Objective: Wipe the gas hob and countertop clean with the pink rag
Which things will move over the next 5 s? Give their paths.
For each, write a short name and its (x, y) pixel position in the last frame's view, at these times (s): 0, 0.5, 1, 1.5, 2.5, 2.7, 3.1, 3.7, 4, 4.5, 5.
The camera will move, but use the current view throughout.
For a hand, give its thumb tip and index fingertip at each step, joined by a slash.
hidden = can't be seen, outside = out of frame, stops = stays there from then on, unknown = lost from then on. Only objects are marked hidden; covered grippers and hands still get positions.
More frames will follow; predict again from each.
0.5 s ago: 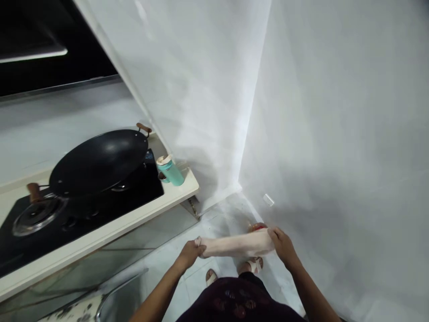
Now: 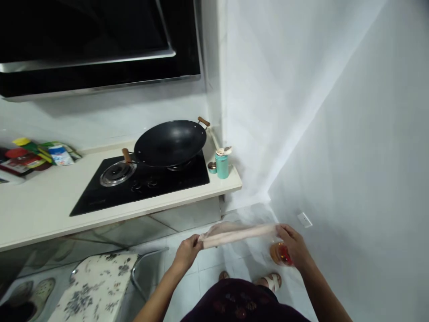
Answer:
pink rag: (238, 234) (203, 253) (164, 198) (182, 197) (176, 193) (164, 198) (155, 202) (204, 196) (232, 195) (241, 190) (236, 189)
left hand: (202, 242)/(200, 246) (156, 248)/(156, 261) (106, 195)/(112, 206) (150, 220)/(153, 220) (165, 209)/(170, 201) (147, 214)/(153, 208) (135, 219)/(140, 215) (155, 207)/(159, 206) (161, 208)/(164, 206) (169, 209)/(171, 210) (171, 212)/(174, 213)

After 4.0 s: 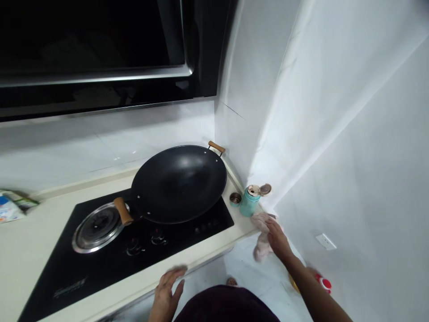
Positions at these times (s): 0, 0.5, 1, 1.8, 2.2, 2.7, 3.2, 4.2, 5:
pink rag: (264, 235) (270, 226) (266, 227) (219, 247) (219, 248) (197, 250) (185, 241) (213, 249) (141, 299)
left hand: (183, 282)/(184, 274) (195, 282)/(195, 277) (200, 287)/(201, 283) outside outside outside outside outside (109, 314)/(106, 300)
right hand: (269, 233)/(262, 224) (259, 208)/(252, 203) (267, 233)/(260, 221) (212, 228)/(217, 216) (206, 218)/(213, 211) (183, 249)/(179, 236) (167, 231)/(164, 220) (204, 261)/(204, 250) (147, 317)/(143, 290)

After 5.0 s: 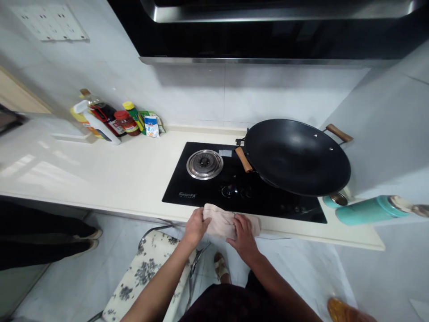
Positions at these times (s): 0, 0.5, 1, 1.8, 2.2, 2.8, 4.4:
pink rag: (227, 223) (227, 236) (258, 242) (247, 209) (251, 206) (215, 210) (236, 174)
left hand: (208, 218)/(205, 209) (224, 238)/(227, 231) (227, 236)/(237, 229) (238, 221)/(239, 210) (251, 227)/(251, 211) (206, 212)/(201, 203) (250, 178)/(248, 171)
right hand: (228, 237)/(231, 218) (234, 248)/(235, 225) (294, 237)/(296, 240) (262, 195)/(260, 188) (255, 186)/(251, 182) (225, 212)/(228, 203) (286, 214)/(284, 209)

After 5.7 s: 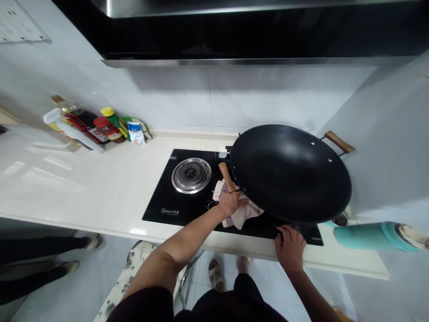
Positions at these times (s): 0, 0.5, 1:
pink rag: (237, 205) (232, 191) (226, 188)
left hand: (246, 200)/(242, 191) (245, 194)/(243, 187) (232, 192)/(231, 182)

